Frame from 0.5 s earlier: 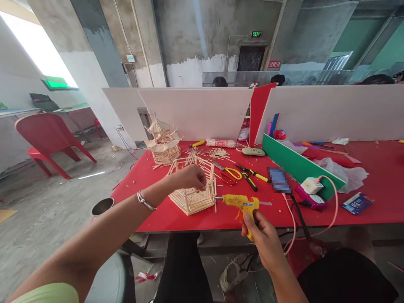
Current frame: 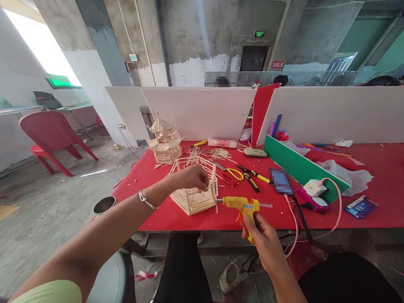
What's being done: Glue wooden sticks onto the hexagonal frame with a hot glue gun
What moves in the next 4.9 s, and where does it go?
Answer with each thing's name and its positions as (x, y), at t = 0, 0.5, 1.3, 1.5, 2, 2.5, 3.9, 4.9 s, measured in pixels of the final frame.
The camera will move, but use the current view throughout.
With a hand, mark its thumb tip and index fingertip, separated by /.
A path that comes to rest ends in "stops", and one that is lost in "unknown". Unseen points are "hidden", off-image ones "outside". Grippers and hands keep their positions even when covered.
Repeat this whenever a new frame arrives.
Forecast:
yellow hot glue gun: (245, 206) (244, 206) (244, 206) (244, 206) (244, 207) (243, 207) (240, 192) (247, 197)
short wooden stick: (208, 189) (207, 188) (207, 189) (207, 189) (207, 189) (206, 189) (201, 179) (200, 203)
left hand: (207, 191)/(206, 189) (208, 191)/(206, 189) (208, 191)/(206, 189) (208, 191)/(206, 189) (209, 191)/(205, 189) (205, 190)/(205, 189) (203, 180)/(201, 182) (198, 204)/(199, 208)
right hand: (246, 216)/(242, 222) (244, 218)/(241, 221) (243, 218)/(241, 222) (243, 218)/(240, 220) (243, 218)/(240, 222) (243, 218)/(240, 221) (235, 199)/(245, 196) (237, 207)/(247, 207)

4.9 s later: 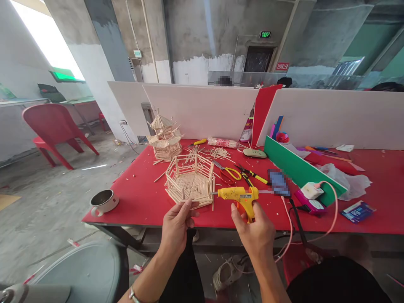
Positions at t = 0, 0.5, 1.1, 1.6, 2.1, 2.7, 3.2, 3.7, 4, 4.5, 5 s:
yellow hot glue gun: (243, 196) (215, 192) (209, 192) (242, 194) (243, 201) (239, 203) stops
short wooden stick: (196, 200) (191, 202) (189, 200) (196, 198) (196, 196) (195, 196) (191, 195) stops
left hand: (193, 201)/(194, 205) (194, 203)/(195, 206) (190, 200)/(193, 207) (193, 198)/(194, 203) (194, 196)/(194, 201) (192, 197)/(193, 205) (183, 202)/(180, 199) (184, 197)/(183, 194) stops
right hand: (232, 206)/(243, 207) (213, 200)/(223, 195) (210, 199)/(218, 197) (230, 205)/(242, 205) (247, 213)/(248, 210) (197, 197)/(194, 206) (197, 190)/(196, 197) stops

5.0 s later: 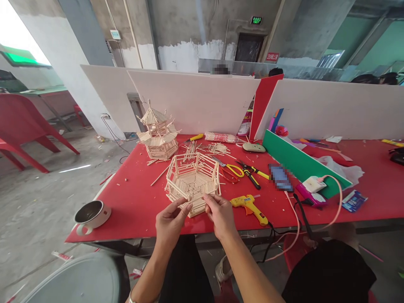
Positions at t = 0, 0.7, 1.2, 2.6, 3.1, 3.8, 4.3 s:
short wooden stick: (198, 199) (197, 200) (203, 203) (234, 192) (230, 194) (229, 213) (232, 211)
black and yellow snips: (249, 171) (249, 171) (249, 171) (250, 170) (268, 196) (238, 225) (238, 225)
left hand: (191, 205)/(187, 200) (188, 205)/(186, 201) (194, 212)/(194, 207) (238, 194)/(233, 195) (234, 197)/(227, 196) (236, 219)/(232, 221) (236, 217)/(232, 221)
right hand: (204, 193)/(204, 201) (204, 193)/(203, 200) (212, 198)/(216, 213) (250, 177)/(256, 175) (278, 214)/(245, 205) (253, 263)/(241, 213) (251, 262)/(240, 214)

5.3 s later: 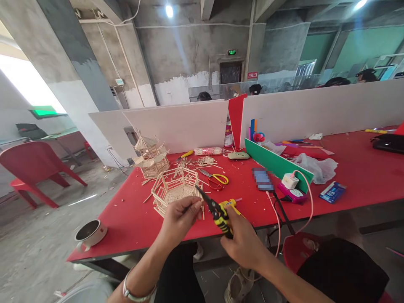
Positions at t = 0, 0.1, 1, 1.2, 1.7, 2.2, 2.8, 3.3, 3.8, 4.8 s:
short wooden stick: (201, 202) (199, 198) (185, 216) (182, 211) (180, 208) stops
black and yellow snips: (218, 213) (225, 202) (241, 186) stops
left hand: (202, 203)/(202, 213) (200, 198)/(202, 205) (181, 211)/(179, 214) (177, 211)/(177, 216) (172, 213)/(169, 212) (174, 210)/(173, 209) stops
right hand: (226, 234)/(221, 216) (230, 223)/(225, 210) (196, 220)/(193, 224) (186, 209)/(186, 218) (185, 200)/(187, 208) stops

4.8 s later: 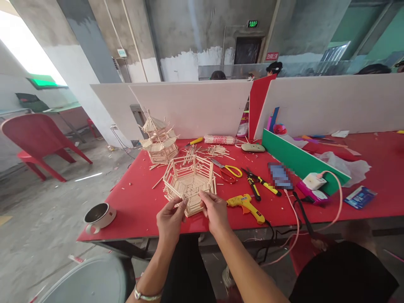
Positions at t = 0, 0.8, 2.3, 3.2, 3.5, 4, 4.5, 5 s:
yellow hot glue gun: (244, 203) (243, 201) (221, 199) (216, 198) (215, 198) (216, 198) (220, 197) (243, 196)
short wooden stick: (193, 195) (204, 209) (196, 205) (198, 205) (198, 204) (198, 204) (198, 201) (200, 195)
left hand: (188, 200)/(183, 198) (205, 211)/(204, 214) (197, 202)/(203, 206) (199, 200)/(203, 207) (199, 199)/(204, 207) (198, 199)/(203, 205) (198, 197)/(202, 203) (198, 195)/(202, 200)
right hand: (200, 190)/(200, 198) (242, 210)/(241, 198) (213, 204)/(222, 203) (215, 202)/(220, 200) (215, 202)/(220, 200) (215, 202)/(220, 199) (218, 202)/(224, 200) (242, 199)/(245, 195)

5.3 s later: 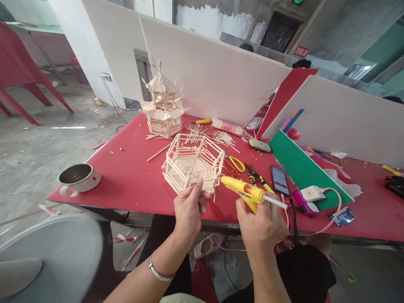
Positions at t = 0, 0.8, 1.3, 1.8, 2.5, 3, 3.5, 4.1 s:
yellow hot glue gun: (247, 192) (246, 193) (246, 193) (248, 193) (247, 199) stops
left hand: (204, 181)/(205, 191) (203, 181)/(205, 190) (204, 181)/(206, 189) (203, 181)/(205, 190) (203, 181)/(203, 188) (206, 179)/(201, 183) (209, 180)/(203, 186) (207, 181)/(203, 187)
right hand: (250, 197)/(255, 190) (249, 196)/(253, 191) (250, 197)/(253, 191) (251, 197)/(255, 194) (241, 202)/(248, 213) (234, 197)/(226, 198) unknown

